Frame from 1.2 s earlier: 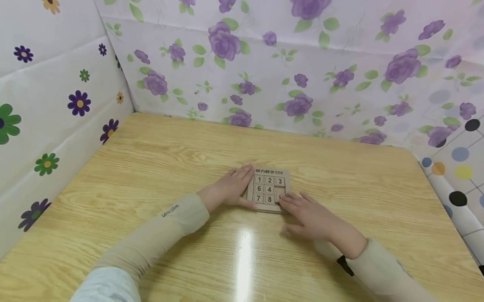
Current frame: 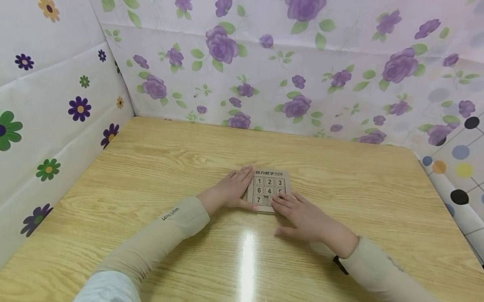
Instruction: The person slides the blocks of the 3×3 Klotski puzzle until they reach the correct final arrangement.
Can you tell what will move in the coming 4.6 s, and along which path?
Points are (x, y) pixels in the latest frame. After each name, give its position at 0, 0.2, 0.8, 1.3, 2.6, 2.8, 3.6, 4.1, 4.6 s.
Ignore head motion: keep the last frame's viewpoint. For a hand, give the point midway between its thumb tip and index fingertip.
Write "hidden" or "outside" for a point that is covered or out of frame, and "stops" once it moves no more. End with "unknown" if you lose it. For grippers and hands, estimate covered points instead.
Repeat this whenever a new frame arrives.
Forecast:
wooden number 4 tile: (269, 191) (269, 191) (269, 191) (269, 191) hidden hidden (270, 191) (262, 191) (259, 191)
wooden number 7 tile: (259, 200) (259, 200) (259, 200) (259, 200) hidden hidden (269, 201) stops
right hand: (270, 214) (275, 214) (270, 216) (261, 216) (259, 205) unknown

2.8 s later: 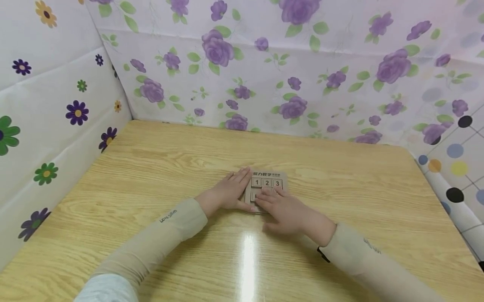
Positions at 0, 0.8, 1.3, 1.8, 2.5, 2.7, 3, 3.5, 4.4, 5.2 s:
wooden number 4 tile: hidden (267, 192) (259, 191) stops
wooden number 8 tile: hidden hidden hidden hidden (278, 203) (278, 203) (278, 203) (278, 203) (277, 193) (277, 192)

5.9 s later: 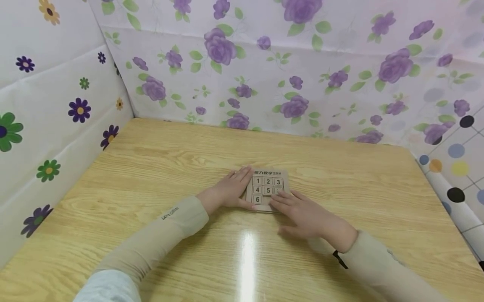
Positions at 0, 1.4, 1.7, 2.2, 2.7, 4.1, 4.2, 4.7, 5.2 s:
wooden number 5 tile: (268, 190) (268, 190) (268, 190) hidden hidden (259, 190) stops
wooden number 6 tile: (257, 200) (261, 200) hidden hidden hidden hidden hidden hidden (269, 199)

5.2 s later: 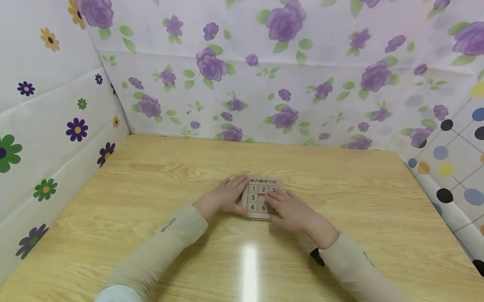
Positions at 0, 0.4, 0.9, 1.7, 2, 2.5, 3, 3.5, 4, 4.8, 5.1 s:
wooden number 7 tile: (274, 210) (274, 210) (274, 210) (274, 210) (274, 210) (274, 208) (274, 204) (274, 197) stops
right hand: (263, 205) (268, 205) (261, 207) (269, 211) (274, 218) (272, 223) (270, 220) (267, 213) unknown

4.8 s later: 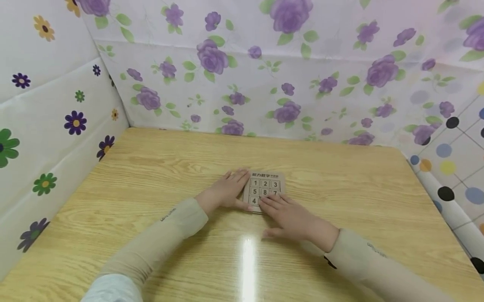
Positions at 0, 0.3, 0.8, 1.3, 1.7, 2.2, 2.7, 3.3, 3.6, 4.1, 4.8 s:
wooden number 4 tile: (254, 200) (255, 201) (264, 201) stops
wooden number 5 tile: (255, 191) (255, 191) (255, 191) (254, 192) (254, 201) stops
wooden number 7 tile: (275, 193) (275, 193) (275, 193) (275, 193) (275, 193) hidden hidden (274, 192) (268, 191) stops
wooden number 8 tile: (265, 192) (265, 192) (265, 192) (265, 192) (265, 192) (264, 192) (255, 191) stops
right hand: (258, 215) (252, 215) (261, 213) (251, 205) (251, 216) (259, 205) (251, 206) (269, 205) (263, 205) (267, 210) unknown

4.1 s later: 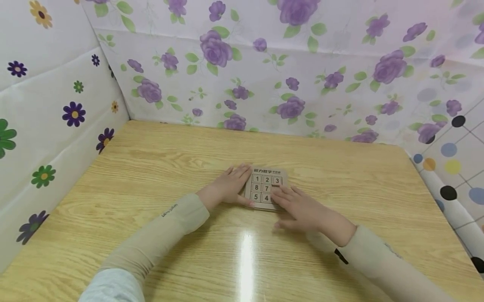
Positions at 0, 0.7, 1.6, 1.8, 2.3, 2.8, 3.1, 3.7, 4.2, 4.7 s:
wooden number 4 tile: (266, 198) (266, 198) (277, 199) hidden hidden hidden hidden hidden (277, 199) (277, 195)
wooden number 5 tile: (256, 197) (256, 197) (256, 197) (256, 197) (264, 198) hidden hidden hidden (267, 198) (267, 198)
wooden number 6 tile: hidden hidden (277, 189) (277, 189) (277, 189) hidden hidden hidden (276, 188) (267, 188)
wooden number 7 tile: (267, 189) (267, 189) (267, 189) (267, 189) (267, 189) (267, 189) (267, 189) (260, 187) stops

